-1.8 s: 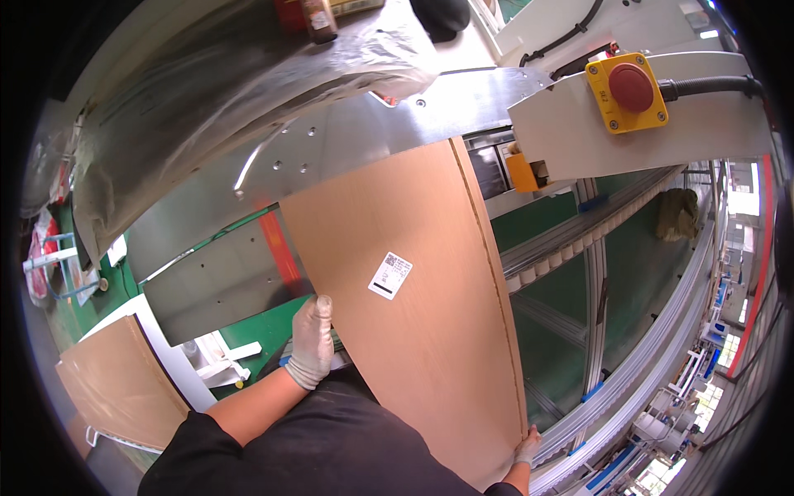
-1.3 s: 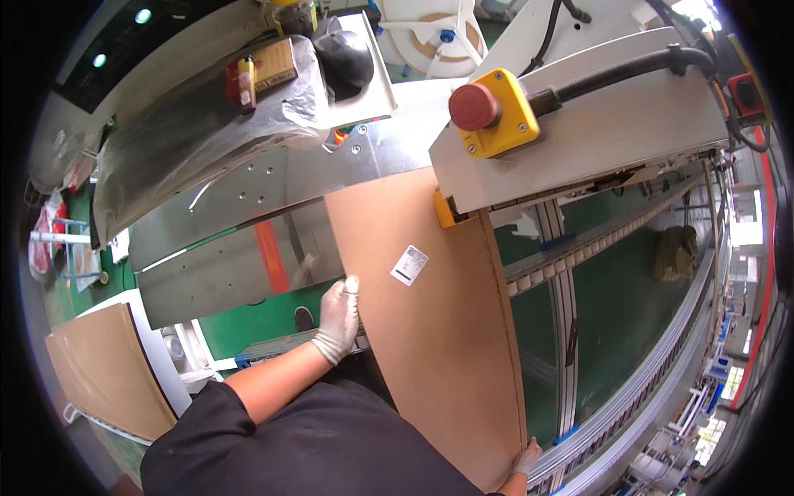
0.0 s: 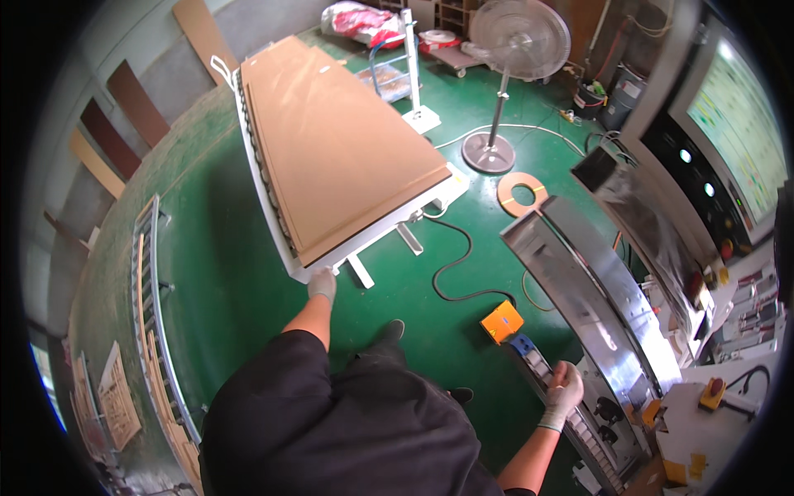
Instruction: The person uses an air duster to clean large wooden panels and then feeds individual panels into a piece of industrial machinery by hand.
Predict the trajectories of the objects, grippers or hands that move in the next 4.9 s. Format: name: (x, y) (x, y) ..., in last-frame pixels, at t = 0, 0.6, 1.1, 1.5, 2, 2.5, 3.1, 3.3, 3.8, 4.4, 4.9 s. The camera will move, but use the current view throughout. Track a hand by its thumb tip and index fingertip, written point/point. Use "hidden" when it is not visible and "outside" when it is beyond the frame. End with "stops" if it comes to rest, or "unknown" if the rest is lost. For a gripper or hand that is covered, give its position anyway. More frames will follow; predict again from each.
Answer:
long wide wooden panel with label: (337, 136) (341, 161) (344, 153) (341, 169) (344, 212) (322, 252) (264, 409) (257, 413) (259, 352) (289, 346) (341, 401)
left hand: (336, 267)/(336, 272) (301, 234)/(304, 246) (305, 236)/(312, 250) (310, 284)/(320, 296) (270, 252)/(282, 257) (245, 223)/(256, 229) (203, 334)/(217, 346) (211, 314)/(224, 324) (211, 318)/(225, 331) (237, 270)/(248, 282) (299, 301)/(309, 314)
right hand: (567, 366)/(567, 368) (559, 346)/(561, 356) (550, 342)/(558, 347) (394, 337)/(405, 332) (336, 365)/(341, 360) (257, 382)/(269, 384) outside outside outside (337, 453)/(350, 471) outside

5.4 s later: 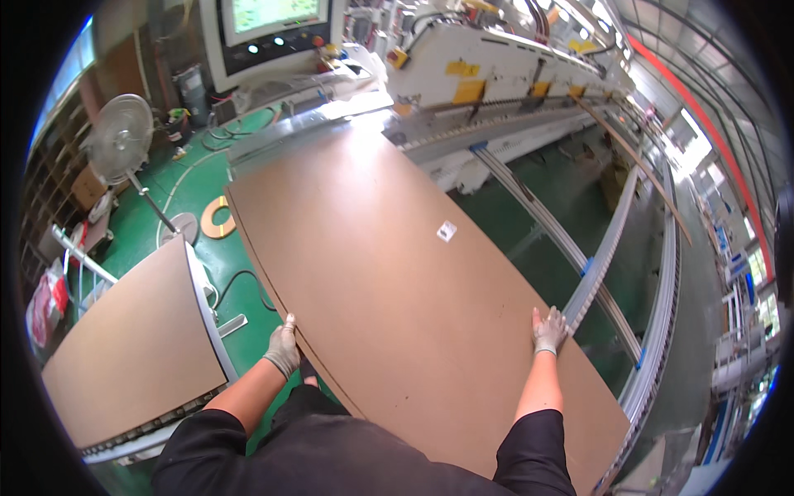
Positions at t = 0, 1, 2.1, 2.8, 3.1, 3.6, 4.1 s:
long wide wooden panel with label: (416, 310) (365, 237) (334, 202) (372, 188) (397, 174) (460, 205) (510, 160)
left hand: (287, 314)/(299, 317) (275, 229)/(285, 237) (255, 174)/(259, 155) (282, 162)/(286, 145) (310, 150)/(313, 134) (325, 141)/(323, 124) (303, 156)/(294, 145)
right hand: (532, 309)/(550, 307) (473, 456)/(465, 461) (455, 438)/(440, 438) (479, 405)/(467, 409) (496, 374)/(485, 379) (509, 291)/(503, 287) (441, 360)/(449, 363)

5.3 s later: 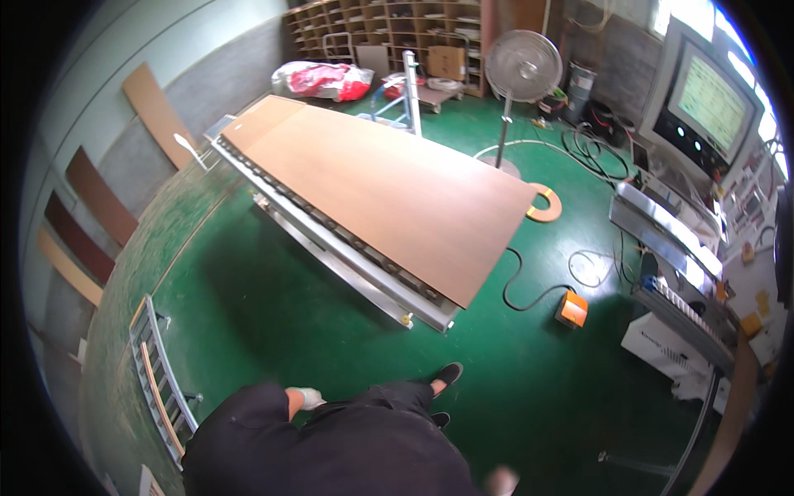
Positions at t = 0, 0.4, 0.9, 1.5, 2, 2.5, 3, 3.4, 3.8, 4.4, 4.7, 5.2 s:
short squarish wooden panel with label: (263, 120) (263, 120) (263, 120) (263, 120) (263, 120) (263, 120) (260, 122) (262, 125) (261, 130) (262, 160) (269, 182) (302, 205)
left hand: (331, 395)/(320, 395) (330, 354)/(334, 355) (229, 361)/(232, 366) (212, 299)/(213, 302) (206, 257)/(208, 265) (210, 171)/(212, 175) (242, 139)/(242, 137) (246, 138)/(246, 133) (246, 137)/(248, 136) (268, 156)/(279, 145) (280, 169)/(294, 155) (301, 190)/(317, 172)
right hand: (501, 467)/(501, 470) (473, 397)/(477, 396) (356, 278)/(363, 269) (299, 187)/(302, 184) (264, 167)/(274, 162) (267, 155)/(279, 152) (261, 157)/(270, 153) (243, 165)/(246, 170) (238, 168)/(241, 174) (223, 213)/(226, 217) (227, 229)/(231, 234) (248, 270)/(256, 275)

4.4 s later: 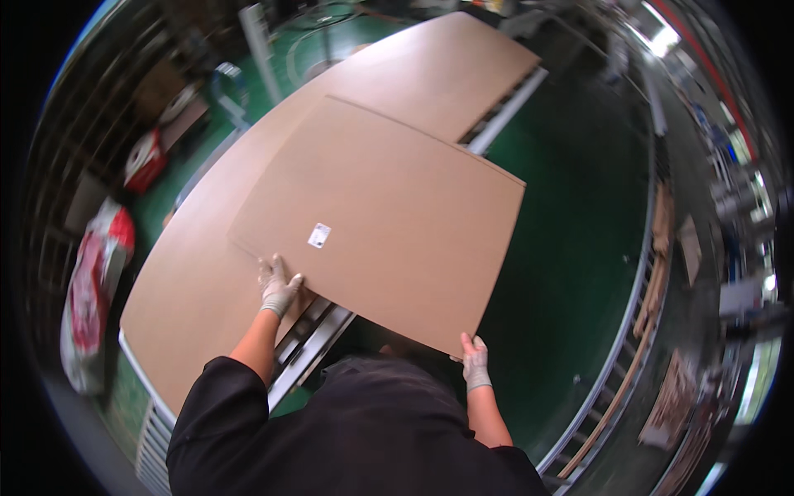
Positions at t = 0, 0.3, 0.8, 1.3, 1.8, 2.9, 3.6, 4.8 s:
short squarish wooden panel with label: (385, 217) (453, 178) (495, 128) (517, 98) (530, 72) (542, 33) (538, 19) (528, 3)
left hand: (303, 278)/(274, 255) (367, 218)/(335, 195) (440, 154)/(406, 136) (467, 106)/(442, 89) (472, 82)/(474, 92) (519, 28)/(518, 34) (518, 16)/(518, 25) outside
right hand: (465, 333)/(462, 332) (506, 289)/(500, 292) (549, 219)/(539, 224) (576, 143)/(568, 148) (582, 97)/(580, 102) (584, 63)/(582, 71) (581, 63)/(579, 69) (583, 49)/(581, 57)

